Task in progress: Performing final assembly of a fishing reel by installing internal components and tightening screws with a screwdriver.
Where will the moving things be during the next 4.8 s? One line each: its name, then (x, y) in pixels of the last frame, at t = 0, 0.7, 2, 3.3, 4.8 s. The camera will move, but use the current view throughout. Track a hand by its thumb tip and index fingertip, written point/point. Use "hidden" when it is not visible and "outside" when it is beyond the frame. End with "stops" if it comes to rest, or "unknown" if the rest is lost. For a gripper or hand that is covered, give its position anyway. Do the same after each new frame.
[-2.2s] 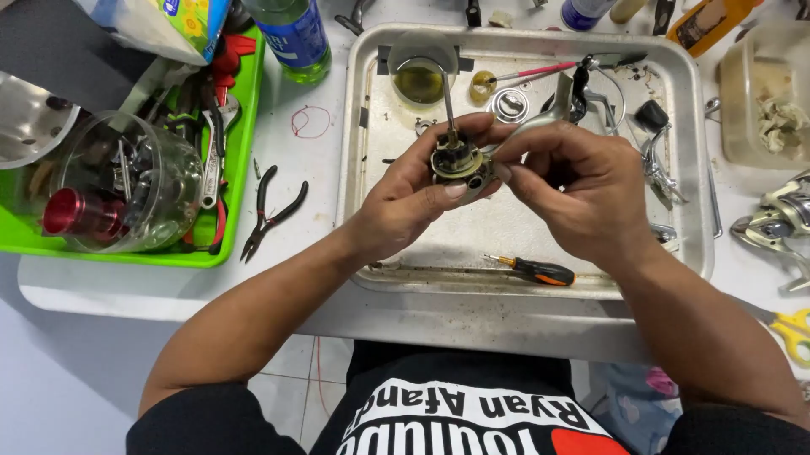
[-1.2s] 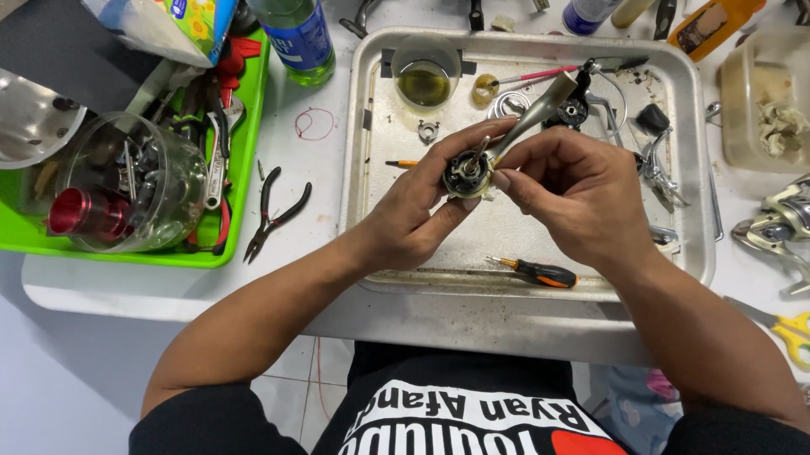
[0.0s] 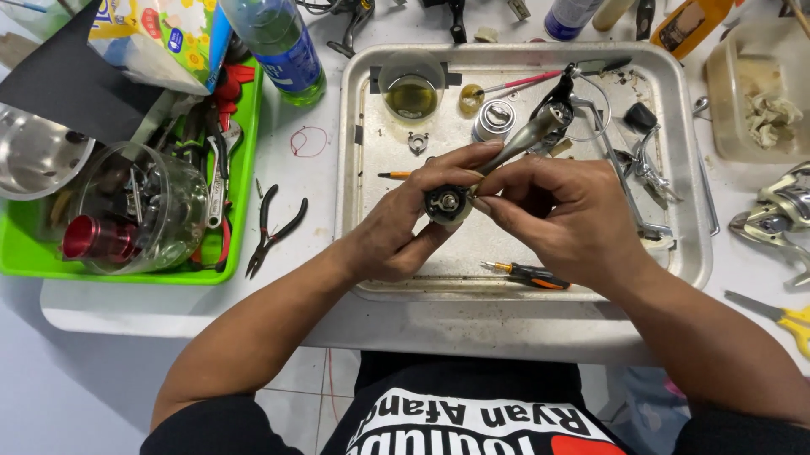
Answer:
silver fishing reel body: (453, 200) (460, 204) (456, 185) (403, 137) (425, 162)
small black and orange screwdriver: (529, 274) (529, 274) (529, 274) (512, 196) (496, 194)
left hand: (457, 215)/(478, 180) (463, 221)/(483, 189) (468, 207)/(475, 178) (415, 154)/(417, 125) (449, 183)/(444, 140)
right hand: (478, 204)/(483, 196) (480, 211)/(511, 201) (474, 189)/(500, 182) (509, 208)/(506, 186) (493, 204)/(512, 177)

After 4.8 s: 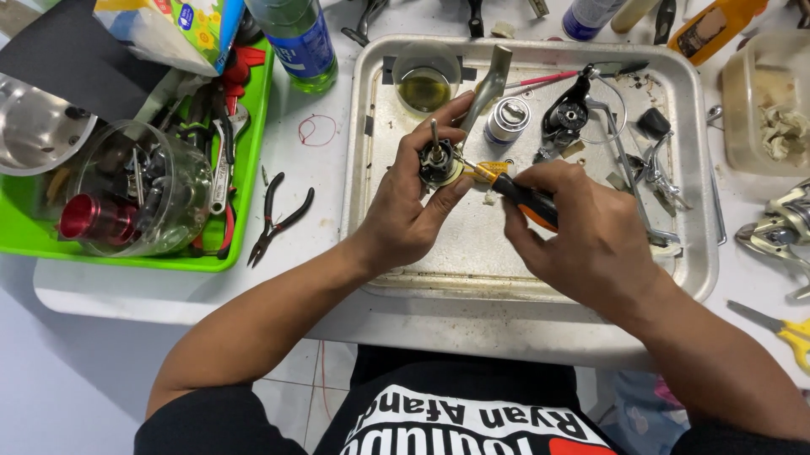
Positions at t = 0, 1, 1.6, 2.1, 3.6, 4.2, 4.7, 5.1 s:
silver fishing reel body: (444, 157) (443, 160) (398, 116) (391, 122) (379, 135) (377, 135) (386, 138) (379, 132)
small black and orange screwdriver: (516, 193) (513, 183) (467, 228) (470, 248) stops
yellow-handled screwdriver with orange shaft: (481, 171) (481, 171) (481, 171) (455, 173) (481, 181) stops
left hand: (468, 180)/(464, 136) (464, 175)/(462, 138) (426, 124)/(410, 96) (413, 138)/(412, 98) (406, 154)/(407, 130) (406, 155)/(407, 131) (414, 155)/(418, 135) (409, 152)/(410, 132)
right hand: (508, 204)/(531, 176) (494, 191)/(509, 168) (458, 238)/(475, 220) (485, 177)/(477, 165) (507, 179)/(512, 166) (508, 190)/(511, 154) (502, 186)/(505, 157) (506, 182)/(509, 159)

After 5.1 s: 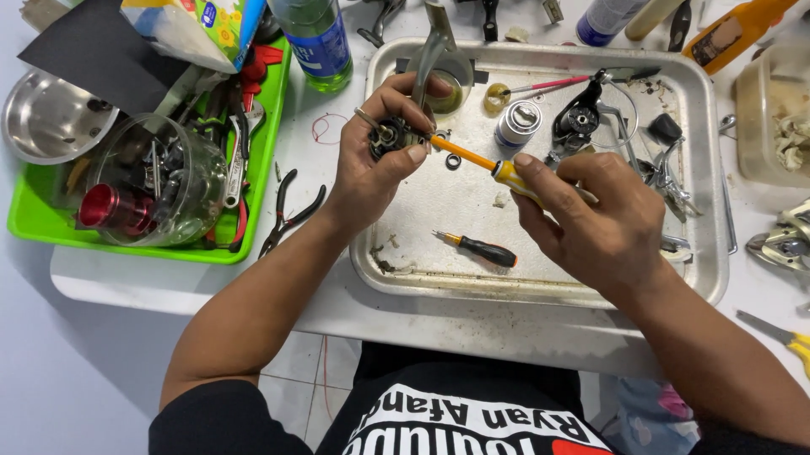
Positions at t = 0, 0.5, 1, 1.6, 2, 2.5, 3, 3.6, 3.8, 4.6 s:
silver fishing reel body: (395, 130) (400, 132) (424, 160) (405, 143) (404, 143) (404, 139) (405, 140) (412, 148) (417, 156) (416, 153)
yellow-handled screwdriver with orange shaft: (501, 171) (503, 175) (503, 184) (513, 177) (511, 177) (511, 176) (513, 173) (517, 172) (509, 195) (525, 169)
left hand: (423, 150)/(425, 131) (425, 149)/(429, 130) (447, 177)/(456, 151) (433, 159)/(434, 137) (430, 158)/(434, 137) (430, 154)/(434, 134) (433, 155)/(437, 137) (436, 164)/(436, 137) (442, 171)/(443, 148) (444, 167)/(441, 143)
right hand: (517, 183)/(522, 161) (519, 197)/(519, 157) (512, 196)/(517, 190) (512, 193)/(530, 171) (513, 190)/(530, 170) (511, 186)/(538, 167) (512, 187)/(537, 164) (499, 186)/(528, 167) (515, 185)/(499, 199) (508, 174)/(517, 157)

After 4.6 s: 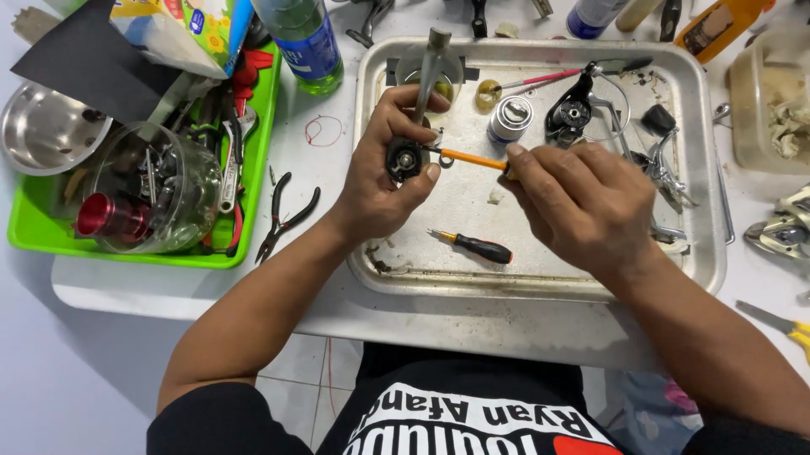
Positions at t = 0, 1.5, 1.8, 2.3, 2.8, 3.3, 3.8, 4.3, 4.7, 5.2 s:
silver fishing reel body: (406, 153) (409, 146) (408, 154) (408, 148) (410, 149) (419, 149) (417, 161) (410, 161) (409, 166) (409, 175)
yellow-handled screwdriver with orange shaft: (509, 167) (509, 164) (501, 188) (501, 181) (501, 178) (512, 175) (508, 189) (501, 192) (501, 193) (504, 207)
left hand: (434, 167)/(431, 143) (436, 159)/(429, 137) (434, 168)/(433, 142) (434, 164)/(431, 137) (436, 162)/(430, 139) (456, 169)/(439, 133) (444, 179)/(442, 154) (441, 172)/(434, 154) (439, 175)/(429, 153) (438, 181)/(424, 157)
right hand: (499, 172)/(507, 154) (508, 175)/(525, 156) (495, 218)/(510, 169) (490, 229)/(521, 176) (492, 220)/(522, 176) (507, 202)/(531, 175) (511, 208)/(501, 184) (506, 203)/(497, 192) (496, 208)/(497, 195) (494, 225)/(501, 212)

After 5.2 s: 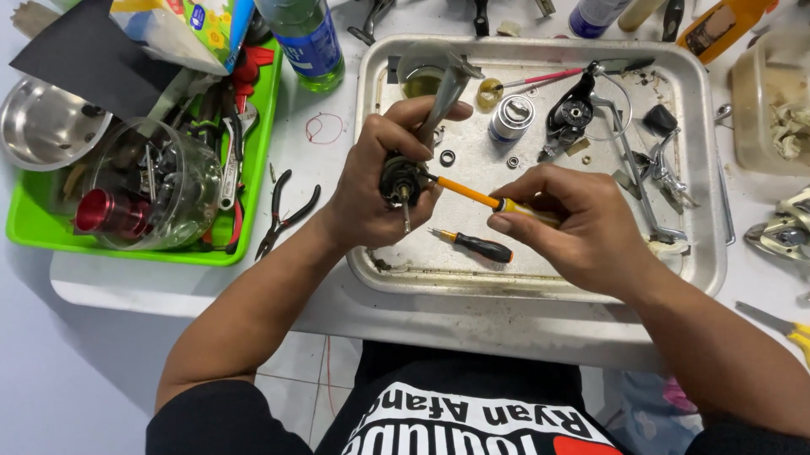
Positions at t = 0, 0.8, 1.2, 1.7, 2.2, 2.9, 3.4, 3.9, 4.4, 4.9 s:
silver fishing reel body: (406, 173) (406, 183) (400, 177) (403, 175) (404, 174) (405, 172) (407, 178) (396, 131) (409, 157) (415, 153)
yellow-handled screwdriver with orange shaft: (502, 205) (503, 212) (499, 202) (500, 194) (500, 196) (501, 196) (503, 210) (503, 177) (494, 192) (488, 200)
left hand: (436, 180)/(421, 156) (435, 186)/(418, 165) (435, 182)/(414, 147) (437, 179)/(416, 146) (438, 179)/(417, 146) (440, 178)/(420, 144) (441, 185)/(422, 151) (380, 99)/(406, 105) (372, 109)/(431, 143) (389, 119)/(437, 150)
right hand: (492, 223)/(499, 210) (501, 252)/(489, 204) (495, 223)/(482, 201) (496, 212)/(495, 190) (492, 217)/(489, 191) (487, 219)/(499, 190) (505, 214)/(492, 218) (510, 198)/(498, 166) (501, 205)/(498, 183) (485, 209)/(487, 195)

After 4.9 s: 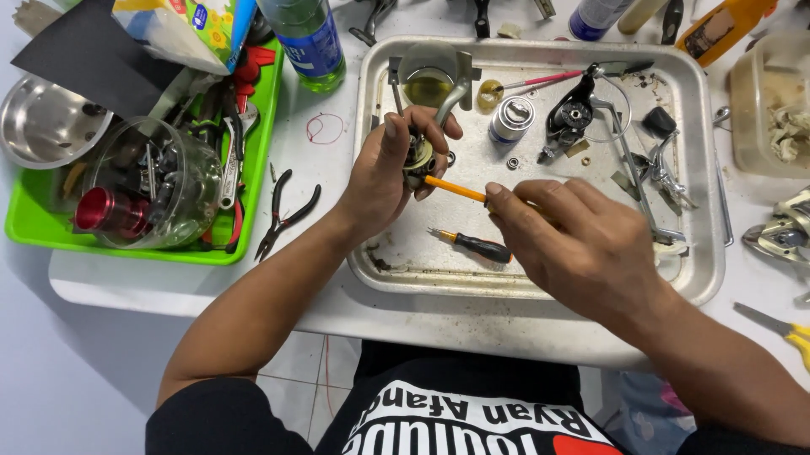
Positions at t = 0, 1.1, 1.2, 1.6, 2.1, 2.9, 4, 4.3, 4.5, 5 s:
silver fishing reel body: (419, 152) (399, 143) (399, 144) (399, 137) (380, 115) (398, 119) (434, 141) (459, 167) stops
yellow-handled screwdriver with orange shaft: (491, 200) (494, 195) (496, 195) (491, 203) (585, 162) (574, 171) (571, 159) (536, 200) (530, 206) (523, 232)
left hand: (393, 118)/(441, 149) (339, 95)/(415, 134) (339, 95)/(416, 138) (336, 92)/(412, 127) (385, 98)/(383, 85) (353, 83)/(404, 89) (395, 112)/(452, 110) (424, 134)/(477, 134) stops
right hand: (488, 208)/(489, 195) (490, 209)/(489, 189) (491, 209)/(490, 188) (488, 216)/(486, 200) (566, 191)/(580, 180) (577, 193)/(571, 193) (543, 180)/(547, 171) (493, 200)/(493, 186) (491, 204)/(492, 191) (488, 204)/(491, 199)

